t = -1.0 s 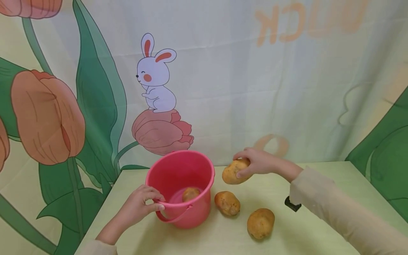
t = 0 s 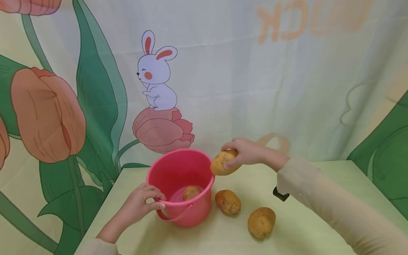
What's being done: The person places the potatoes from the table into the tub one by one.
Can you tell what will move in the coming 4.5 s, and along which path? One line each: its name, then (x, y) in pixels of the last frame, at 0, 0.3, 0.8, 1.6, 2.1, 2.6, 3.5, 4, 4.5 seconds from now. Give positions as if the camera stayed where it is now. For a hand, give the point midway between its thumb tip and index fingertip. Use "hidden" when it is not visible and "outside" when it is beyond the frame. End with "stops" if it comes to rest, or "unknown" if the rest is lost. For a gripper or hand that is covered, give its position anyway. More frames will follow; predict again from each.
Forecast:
yellow oval potato: (225, 163) (222, 160) (214, 161) (201, 168) (193, 173) (190, 178) (183, 186) (178, 189) (175, 192)
right hand: (222, 157) (219, 154) (212, 155) (199, 162) (192, 167) (189, 173) (183, 181) (178, 184) (176, 188)

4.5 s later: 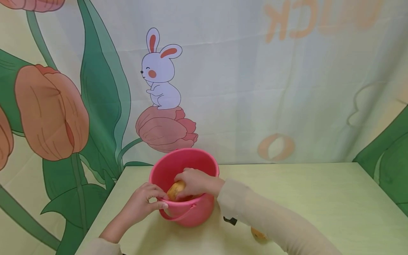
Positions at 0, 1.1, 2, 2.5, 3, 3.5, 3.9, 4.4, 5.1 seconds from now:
yellow oval potato: (178, 192) (182, 201) stops
right hand: (179, 188) (182, 188) (191, 181) (194, 177) (198, 173) (208, 171) (215, 170) (220, 175) (224, 185)

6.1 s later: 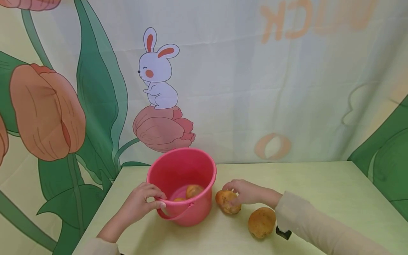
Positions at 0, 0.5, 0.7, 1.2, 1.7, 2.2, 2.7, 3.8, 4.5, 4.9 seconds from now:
orange-brown blemished potato: (228, 202) (228, 201) (228, 201) (227, 201) (227, 201) (228, 202) (231, 202) (233, 197) (235, 194) (236, 191)
right hand: (224, 191) (225, 193) (225, 193) (224, 192) (224, 192) (225, 194) (228, 193) (231, 190) (234, 186) (235, 184)

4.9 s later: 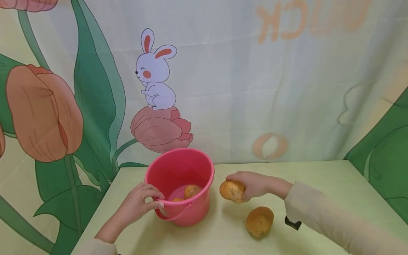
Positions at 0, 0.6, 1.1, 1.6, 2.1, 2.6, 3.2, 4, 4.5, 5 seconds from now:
orange-brown blemished potato: (233, 191) (235, 183) (235, 178) (231, 173) (223, 167) (214, 168) (207, 167) (194, 171) (188, 173) (184, 175)
right hand: (233, 183) (234, 177) (234, 172) (231, 167) (222, 163) (213, 164) (206, 163) (194, 168) (187, 170) (184, 173)

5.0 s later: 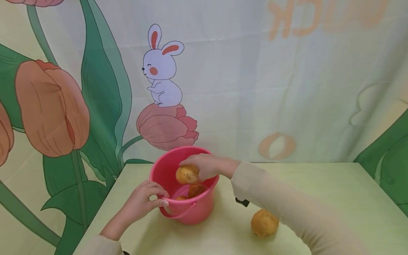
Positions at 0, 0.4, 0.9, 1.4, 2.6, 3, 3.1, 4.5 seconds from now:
orange-brown blemished potato: (189, 174) (187, 174) (183, 178) (180, 180) (175, 182) (174, 183) (185, 187) (185, 187)
right hand: (189, 172) (188, 171) (183, 175) (180, 178) (174, 182) (174, 182) (175, 181) (183, 178)

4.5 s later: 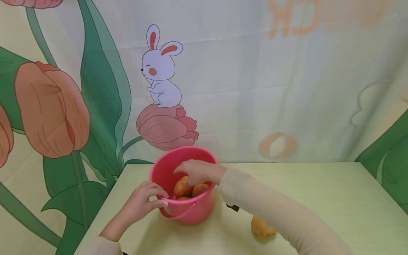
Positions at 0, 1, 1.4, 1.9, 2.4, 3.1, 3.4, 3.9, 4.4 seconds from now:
right hand: (182, 179) (188, 178) (194, 176) (202, 173) (212, 172) (227, 182) (230, 187) (237, 195) (245, 203)

